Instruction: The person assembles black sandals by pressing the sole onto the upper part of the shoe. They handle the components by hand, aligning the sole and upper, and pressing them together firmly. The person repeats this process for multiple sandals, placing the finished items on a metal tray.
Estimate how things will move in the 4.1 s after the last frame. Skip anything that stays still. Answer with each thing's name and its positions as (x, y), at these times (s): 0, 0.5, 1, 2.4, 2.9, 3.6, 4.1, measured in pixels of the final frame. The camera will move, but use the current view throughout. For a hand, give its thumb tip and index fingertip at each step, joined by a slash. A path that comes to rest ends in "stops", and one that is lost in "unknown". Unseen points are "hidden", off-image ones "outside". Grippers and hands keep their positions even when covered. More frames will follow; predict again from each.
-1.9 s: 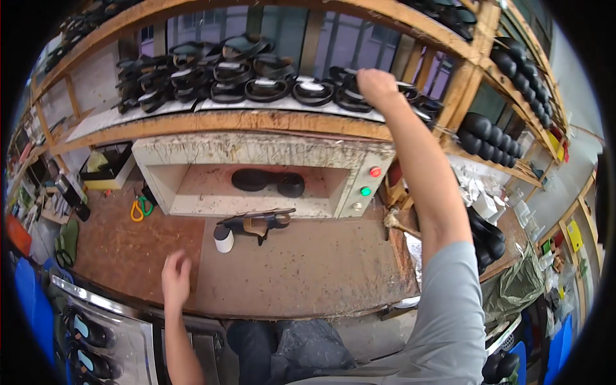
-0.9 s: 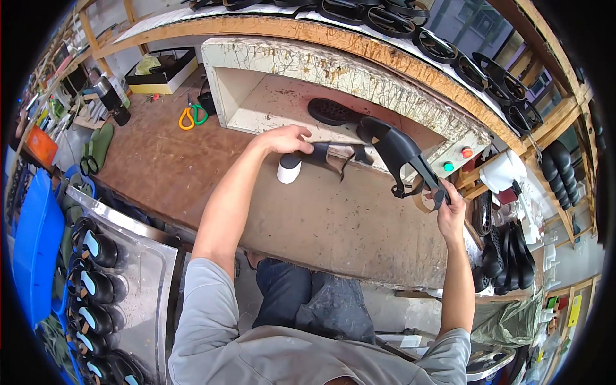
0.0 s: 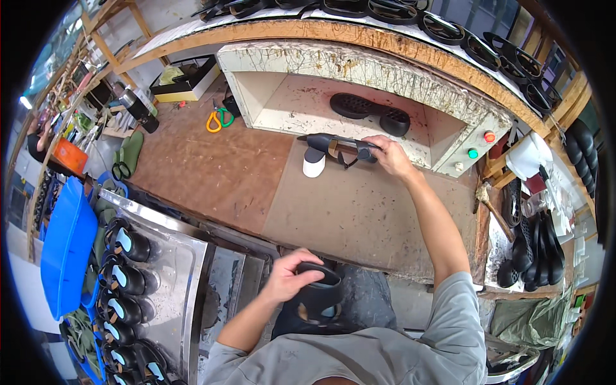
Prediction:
black sandal upper with light blue insole: (316, 294) (324, 294) (340, 312) (333, 309) (313, 302) (313, 299) (335, 293)
black chunky-heeled sole: (370, 113) (371, 112) (343, 204) (356, 228) stops
black chunky-heeled sole: hidden hidden hidden (496, 241) (362, 103) (373, 107) (388, 119)
left hand: (320, 275)/(320, 265) (327, 282)/(334, 275) (313, 286)/(319, 274) (327, 280)/(332, 270) (308, 282)/(313, 273) (309, 278)/(315, 271) (306, 246)/(317, 232)
right hand: (374, 152)/(367, 141) (377, 122)/(386, 97) (362, 219)/(371, 191) (502, 247)/(507, 233) (374, 113)/(368, 102) (374, 113)/(379, 84) (354, 293)/(344, 291)

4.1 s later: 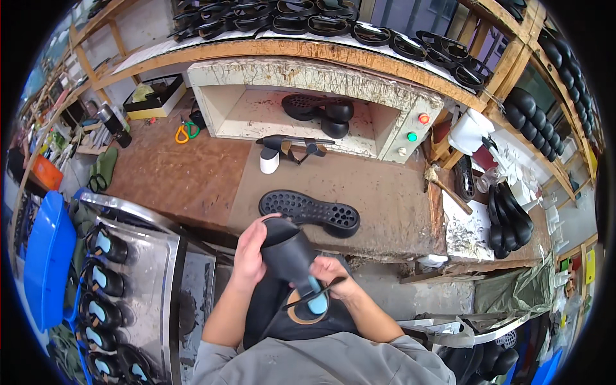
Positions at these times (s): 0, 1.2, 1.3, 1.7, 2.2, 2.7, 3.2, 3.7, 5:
black sandal upper with light blue insole: (293, 262) (318, 292) (317, 290) (314, 284) (317, 284) (318, 289) (316, 295) (314, 294) (345, 284)
black chunky-heeled sole: (310, 211) (293, 255) (291, 254) (299, 265) (302, 270) (303, 274) (298, 281) (294, 277) (328, 274)
left hand: (262, 222)/(272, 213) (289, 258)/(284, 240) (287, 260)/(283, 238) (297, 266)/(289, 239) (297, 265)/(292, 241) (298, 268)/(295, 245) (303, 269)/(299, 248) (302, 271)/(301, 252) (330, 278)/(315, 252)
right hand: (313, 267)/(304, 267) (328, 295)/(321, 288) (327, 294)/(320, 287) (326, 293)/(322, 286) (327, 294)/(324, 287) (328, 301)/(323, 292) (332, 308)/(322, 295) (327, 306)/(317, 295) (348, 291)/(338, 285)

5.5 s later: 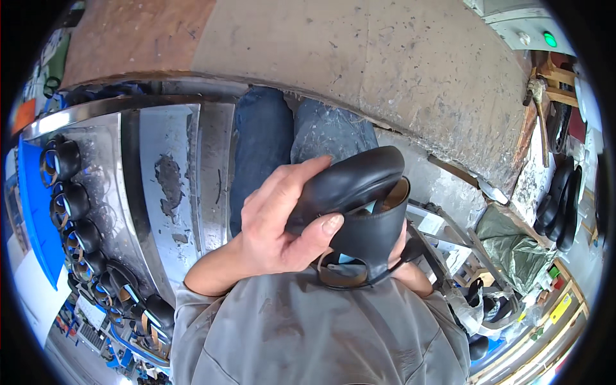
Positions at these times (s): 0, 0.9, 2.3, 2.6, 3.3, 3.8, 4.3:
black sandal upper with light blue insole: (368, 231) (315, 328) (318, 259) (319, 259) (323, 262) (332, 263) (328, 322)
black chunky-heeled sole: (346, 181) (294, 297) (276, 234) (276, 237) (287, 241) (305, 239) (309, 269)
left hand: (343, 220)/(321, 156) (293, 346)/(279, 332) (244, 254)/(289, 174) (257, 264)/(290, 178) (277, 276)/(278, 183) (326, 273)/(302, 207) (301, 325)/(313, 178)
right hand: (356, 233)/(355, 211) (320, 291)/(318, 277) (307, 271)/(338, 226) (310, 275)/(336, 228) (316, 276)/(341, 229) (335, 287)/(359, 232) (347, 306)/(354, 224)

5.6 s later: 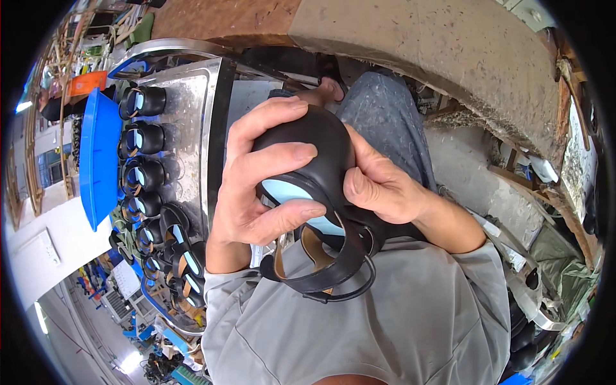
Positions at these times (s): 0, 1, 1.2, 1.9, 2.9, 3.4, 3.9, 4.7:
black sandal upper with light blue insole: (313, 219) (409, 230) (417, 223) (394, 217) (400, 213) (382, 197) (390, 206) (372, 228)
black chunky-heeled sole: (322, 159) (392, 160) (393, 154) (379, 153) (380, 150) (370, 141) (380, 144) (359, 150)
left hand: (323, 214)/(308, 151) (380, 246)/(393, 178) (381, 247)/(387, 188) (375, 243)/(364, 192) (371, 221)/(361, 196) (368, 250)/(341, 186) (353, 215)/(345, 196) (336, 216)/(329, 182)
right hand: (347, 183)/(306, 122) (459, 142)/(397, 60) (472, 132)/(423, 63) (396, 212)/(391, 200) (409, 170)/(389, 66) (403, 136)/(384, 54) (406, 153)/(405, 72) (368, 214)/(366, 106)

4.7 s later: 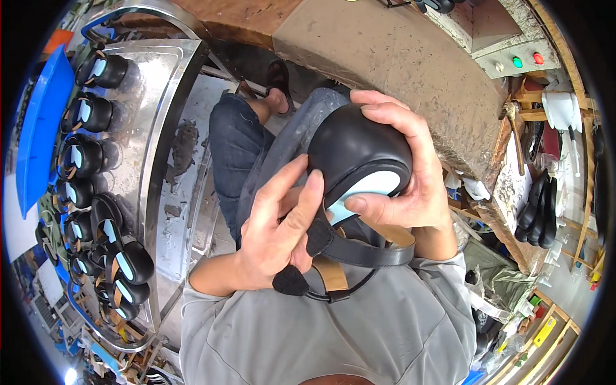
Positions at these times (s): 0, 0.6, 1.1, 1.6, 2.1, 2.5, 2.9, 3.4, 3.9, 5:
black sandal upper with light blue insole: (354, 219) (256, 196) (268, 207) (276, 174) (285, 185) (281, 188) (290, 185) (344, 191) (365, 201) (282, 194)
black chunky-heeled sole: (348, 149) (313, 145) (323, 160) (334, 130) (342, 142) (337, 148) (347, 144) (342, 99) (334, 124) (318, 179)
left hand: (309, 212)/(319, 174) (258, 176)/(277, 163) (280, 205)/(304, 183) (294, 187)/(306, 175) (299, 204)/(310, 185) (300, 202)/(311, 178) (307, 188)/(318, 163) (333, 205)/(336, 173) (323, 140)/(353, 104) (292, 225)/(262, 75)
right hand: (347, 209)/(368, 113) (381, 90)/(361, 72) (331, 216)/(322, 230) (312, 193)/(328, 214) (326, 236)/(302, 194) (331, 251)/(291, 183) (342, 194)/(290, 142) (367, 161)/(374, 62) (353, 175)/(355, 109) (340, 202)/(325, 211)

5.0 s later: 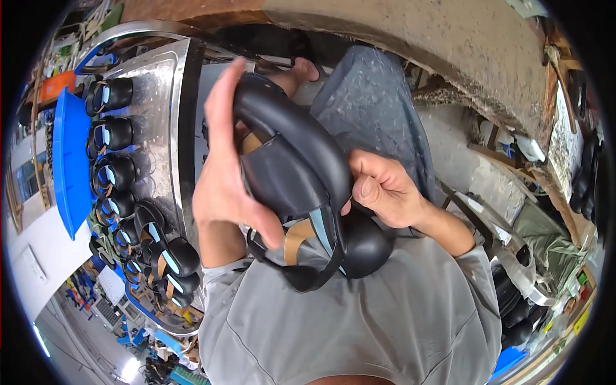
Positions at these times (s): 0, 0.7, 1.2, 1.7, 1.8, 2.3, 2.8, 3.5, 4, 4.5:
black sandal upper with light blue insole: (285, 188) (308, 171) (319, 186) (350, 206) (350, 198) (389, 202) (381, 205) (400, 178) (413, 179) (358, 144)
black chunky-heeled sole: (325, 164) (342, 139) (340, 113) (353, 102) (354, 98) (353, 119) (349, 112) (357, 154) (377, 152) (307, 117)
left hand: (291, 226)/(236, 60) (336, 201)/(267, 55) (324, 160)/(275, 41) (357, 159)/(319, 46) (361, 154)/(322, 39) (325, 121)/(392, 73) (308, 122)/(393, 83) (335, 173)/(388, 122) (368, 221)/(372, 121) (338, 171)/(344, 170)
right hand: (358, 186)/(349, 194) (356, 201)/(380, 208) (369, 159)/(380, 164) (392, 130)/(381, 148) (388, 131)/(378, 134) (402, 128)/(376, 66) (385, 142)/(369, 73) (390, 140)/(381, 32) (405, 137)/(379, 26) (389, 48)/(361, 9)

